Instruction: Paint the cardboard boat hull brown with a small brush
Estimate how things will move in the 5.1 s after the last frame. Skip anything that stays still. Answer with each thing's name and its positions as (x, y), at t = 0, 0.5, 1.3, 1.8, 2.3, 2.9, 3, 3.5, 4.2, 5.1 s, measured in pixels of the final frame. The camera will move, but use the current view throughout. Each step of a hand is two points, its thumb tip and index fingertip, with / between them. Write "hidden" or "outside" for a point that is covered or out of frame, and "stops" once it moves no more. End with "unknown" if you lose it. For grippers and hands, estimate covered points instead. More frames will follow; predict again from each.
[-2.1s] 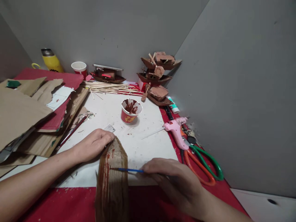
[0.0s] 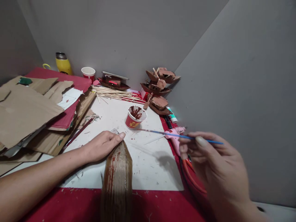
small blue paintbrush: (180, 136) (159, 162) (158, 172) (153, 170) (152, 165) (156, 164) (152, 174) (151, 182) (201, 133) (161, 112)
left hand: (126, 135)/(109, 145) (126, 134)/(111, 146) (126, 134)/(110, 145) (127, 135)/(111, 146) (127, 138)/(115, 150) (126, 138)/(115, 151) (126, 139)/(115, 150) (126, 139)/(116, 151) (126, 139)/(113, 149) (127, 135)/(112, 151)
right hand: (193, 138)/(189, 137) (167, 169)/(162, 162) (167, 180)/(159, 174) (164, 173)/(156, 171) (165, 173)/(155, 167) (167, 173)/(158, 164) (164, 181)/(153, 176) (163, 181)/(151, 182) (210, 136)/(203, 133) (164, 109)/(161, 111)

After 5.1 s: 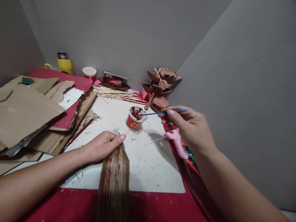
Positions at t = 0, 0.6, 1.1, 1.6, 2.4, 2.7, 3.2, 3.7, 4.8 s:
small blue paintbrush: (162, 113) (163, 112) (169, 146) (146, 162) (145, 178) (147, 160) (146, 162) (148, 168) (147, 180)
right hand: (165, 109)/(162, 112) (168, 109)/(167, 111) (183, 143)/(178, 142) (155, 160)/(150, 161) (155, 173)/(147, 178) (158, 165)/(149, 162) (158, 168)/(149, 164) (159, 172)/(149, 170) (159, 178)/(150, 180)

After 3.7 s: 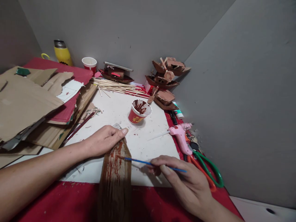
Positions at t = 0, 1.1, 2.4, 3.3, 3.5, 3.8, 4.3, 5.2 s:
cardboard boat hull: (115, 182) (115, 181) (113, 176) (113, 175) (114, 177) stops
small blue paintbrush: (151, 164) (150, 176) (160, 106) (174, 108) (190, 120) (173, 163) (161, 171) (159, 171)
left hand: (129, 131)/(116, 148) (130, 131)/(117, 149) (127, 131)/(109, 142) (124, 135)/(116, 147) (123, 135)/(121, 148) (124, 135)/(122, 148) stops
right hand: (163, 169)/(153, 166) (163, 175)/(153, 177) (161, 103)/(160, 107) (188, 106)/(184, 108) (210, 119)/(204, 120) (195, 162)/(186, 162) (173, 175)/(166, 173) (173, 176)/(161, 172)

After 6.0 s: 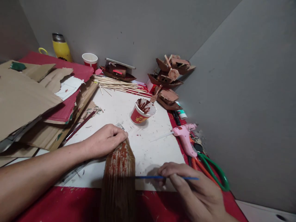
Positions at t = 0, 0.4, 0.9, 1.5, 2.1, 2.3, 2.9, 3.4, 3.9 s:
cardboard boat hull: (119, 183) (119, 184) (119, 184) (123, 189) (146, 192) (149, 204) (145, 193) (160, 213) (146, 185)
small blue paintbrush: (160, 178) (163, 177) (164, 183) (176, 177) (185, 179) (182, 194) (173, 198) (194, 198) (192, 174)
left hand: (128, 135)/(119, 148) (128, 136)/(121, 149) (129, 136)/(124, 150) (129, 136)/(116, 146) (117, 151)/(111, 158) (113, 166)/(108, 168) (110, 171)/(111, 170) (123, 175)/(119, 167) (113, 166)/(104, 168)
right hand: (175, 178)/(164, 179) (173, 179)/(163, 178) (176, 188)/(163, 187) (197, 178)/(187, 177) (212, 191)/(185, 174) (207, 200)/(181, 187) (189, 201)/(172, 197) (209, 199)/(192, 203) (201, 172)/(190, 178)

